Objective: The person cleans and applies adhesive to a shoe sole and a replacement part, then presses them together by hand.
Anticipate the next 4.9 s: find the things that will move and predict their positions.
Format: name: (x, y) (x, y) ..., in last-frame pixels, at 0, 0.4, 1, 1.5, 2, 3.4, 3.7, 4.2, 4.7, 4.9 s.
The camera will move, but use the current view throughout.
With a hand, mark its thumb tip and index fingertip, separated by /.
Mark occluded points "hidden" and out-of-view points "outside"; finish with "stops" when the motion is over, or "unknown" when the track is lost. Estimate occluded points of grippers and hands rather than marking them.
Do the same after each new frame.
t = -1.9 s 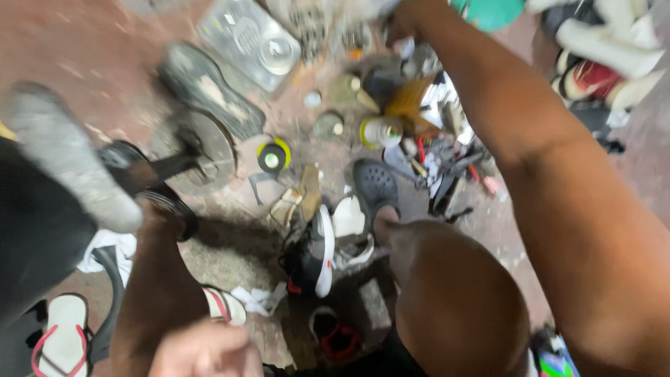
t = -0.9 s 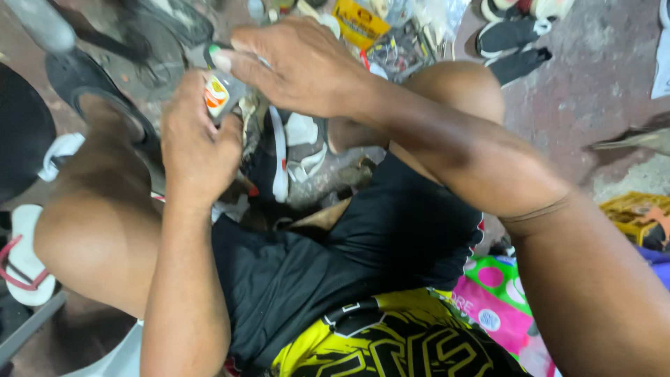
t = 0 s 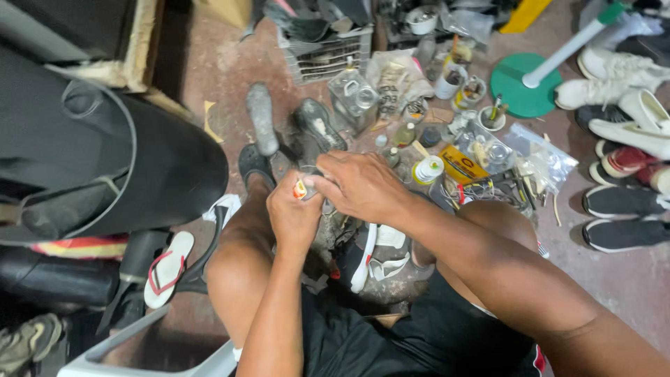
small clear bottle with orange and white label: (304, 187) (302, 194) (292, 195) (289, 191) (290, 179) (266, 147) (267, 104) (295, 126) (305, 123) (300, 118)
white cotton wad: hidden hidden (318, 170) (316, 147) (314, 121) (322, 116) (331, 107) (329, 93) (325, 90) (322, 91)
left hand: (318, 182)/(310, 182) (316, 190)/(301, 190) (310, 185)/(295, 188) (306, 177)/(297, 178) (306, 166)/(300, 175) (265, 142)/(269, 138) (282, 113)/(281, 118) (294, 119)/(305, 123) (317, 118)/(315, 114) (314, 117)/(305, 108)
right hand: (312, 184)/(327, 173) (309, 185)/(326, 174) (296, 181)/(307, 169) (303, 179)/(297, 168) (294, 131)/(291, 121) (314, 81)/(309, 90) (329, 114)/(318, 104) (330, 94)/(327, 86) (331, 98)/(317, 81) (326, 110)/(315, 83)

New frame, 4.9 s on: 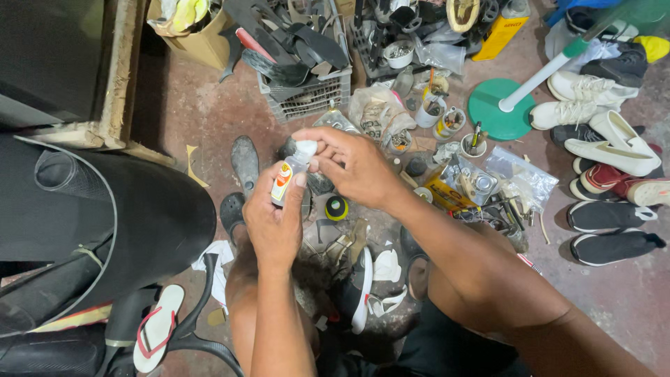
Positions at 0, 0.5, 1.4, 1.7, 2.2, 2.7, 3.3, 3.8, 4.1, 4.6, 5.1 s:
small clear bottle with orange and white label: (286, 179) (281, 183) (277, 192) (273, 192) (271, 190) (272, 191) (270, 191) (266, 192) (266, 190) (262, 191) (260, 192)
white cotton wad: (306, 148) (301, 157) (294, 169) (294, 164) (293, 160) (290, 165) (287, 167) (284, 166) (283, 163) (280, 164) (280, 153)
left hand: (301, 177)/(290, 167) (294, 185)/(279, 171) (291, 187)/(276, 181) (288, 187)/(278, 179) (284, 189)/(275, 179) (284, 187)/(273, 181) (283, 185)/(272, 183) (279, 184)/(267, 181) (280, 186)/(267, 181) (275, 186)/(262, 183) (273, 187)/(267, 186)
right hand: (312, 165)/(298, 141) (309, 169)/(294, 147) (301, 178)/(288, 160) (299, 176)/(286, 158) (298, 170)/(287, 157) (297, 172)/(284, 159) (296, 174)/(279, 160) (290, 172)/(276, 161) (290, 172)/(274, 158) (287, 171)/(272, 156) (287, 162)/(276, 148)

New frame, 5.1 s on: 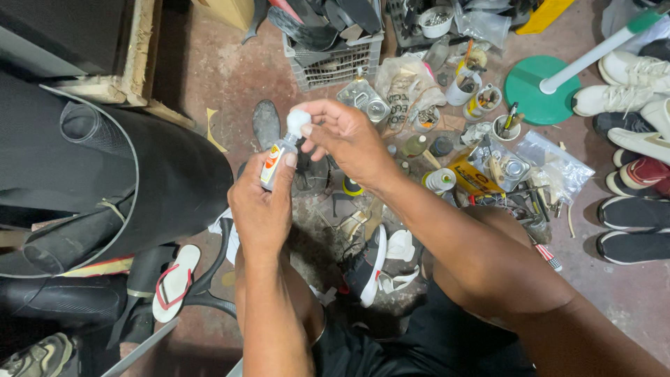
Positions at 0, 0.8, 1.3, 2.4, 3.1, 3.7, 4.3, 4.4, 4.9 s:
small clear bottle with orange and white label: (275, 161) (272, 165) (273, 166) (269, 166) (270, 168) (264, 178) stops
white cotton wad: (298, 120) (294, 132) (296, 136) (290, 143) (289, 139) (284, 153) (281, 154) stops
left hand: (289, 157)/(283, 156) (287, 157)/(277, 156) (291, 159)/(276, 156) (284, 161)/(275, 166) (283, 167)/(280, 169) (281, 170)/(266, 169) (277, 170)/(262, 169) stops
right hand: (306, 131)/(295, 114) (304, 134)/(288, 125) (301, 142)/(289, 130) (296, 150)/(284, 138) (289, 150)/(280, 135) (290, 161)/(280, 148) (289, 164)/(276, 151) (288, 163)/(276, 151) (284, 161)/(273, 149)

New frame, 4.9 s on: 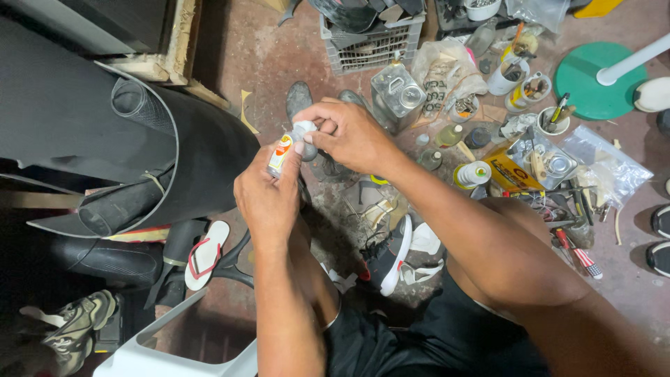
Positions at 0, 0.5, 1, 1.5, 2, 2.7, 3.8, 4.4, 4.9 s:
small clear bottle with orange and white label: (283, 153) (279, 152) (279, 151) (276, 151) (277, 146) (292, 143) (282, 150) stops
white cotton wad: (304, 129) (302, 127) (301, 125) (299, 123) (300, 115) (302, 109) (300, 122) stops
left hand: (298, 145)/(284, 143) (294, 144)/(284, 142) (293, 144)/(285, 144) (290, 144)/(285, 144) (279, 142)/(289, 141) (287, 144)/(301, 135) (285, 143)/(294, 153) (283, 144)/(294, 150) (284, 146)/(292, 142)
right hand: (309, 136)/(298, 123) (308, 135)/(298, 121) (310, 134)/(297, 118) (307, 133)/(296, 117) (302, 125)/(292, 111) (307, 115)/(297, 103) (305, 128)/(291, 118) stops

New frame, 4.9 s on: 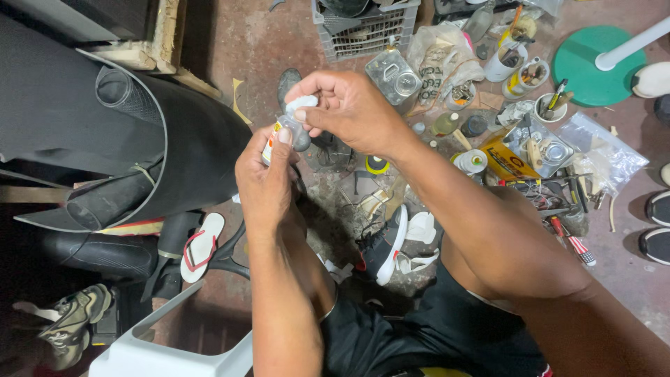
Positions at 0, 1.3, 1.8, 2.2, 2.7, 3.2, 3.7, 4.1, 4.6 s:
small clear bottle with orange and white label: (278, 137) hidden (388, 146) (389, 126) stops
white cotton wad: (301, 104) hidden hidden (394, 127) (410, 150) (454, 151) (439, 144) (442, 168) (447, 191)
black sneaker with peeling white sole: (383, 246) (383, 246) (383, 246) (383, 246) (383, 246) (382, 232) (396, 199) (392, 210) (401, 222)
left hand: (283, 133)/(291, 130) (255, 104)/(269, 103) (278, 95)/(281, 99) (321, 108)/(316, 98) (404, 165)/(386, 160) (396, 222)/(368, 204) (399, 196)/(381, 163) (380, 185)/(377, 158) (361, 168)/(388, 150)
right hand: (300, 115)/(290, 102) (394, 147)/(392, 140) (390, 149)/(387, 143) (396, 132)/(391, 124) (410, 156)/(408, 135) (449, 160)/(447, 143) (438, 151)/(435, 139) (439, 180)/(442, 163) (459, 202)/(467, 187)

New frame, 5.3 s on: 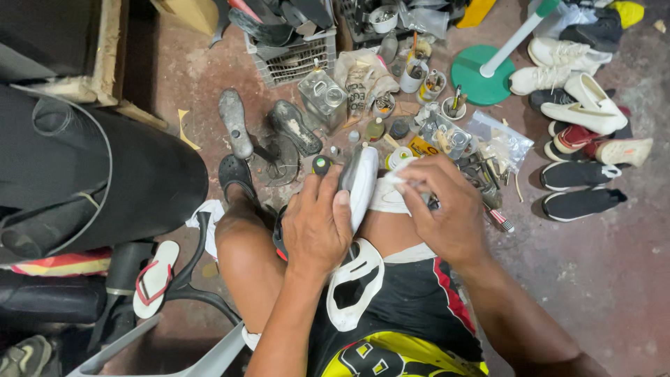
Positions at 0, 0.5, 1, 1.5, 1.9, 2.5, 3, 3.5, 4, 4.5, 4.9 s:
white cotton wad: (396, 176) (380, 169) (378, 175) (376, 180) hidden hidden hidden (362, 225) hidden hidden hidden
black sneaker with peeling white sole: (351, 204) (364, 210) (362, 220) (366, 227) (367, 228) (357, 229) (353, 227) (347, 223) (341, 218) stops
left hand: (341, 193)/(337, 167) (347, 187)/(347, 162) (349, 188)/(351, 155) (352, 192)/(354, 161) (350, 190)/(352, 160) (336, 177)/(339, 157) (331, 171)/(337, 153) (321, 163)/(333, 162) (309, 162)/(330, 177) (308, 169)/(326, 158) (311, 172)/(328, 159)
right hand: (400, 189)/(400, 176) (383, 184)/(381, 175) (373, 194)/(376, 186) (376, 193)/(379, 186) (376, 209)/(376, 204) (361, 233)/(355, 225) (359, 232)/(355, 225) (367, 227)/(363, 223) (350, 224)/(345, 219) (346, 218)/(340, 214) (343, 199)/(338, 195)

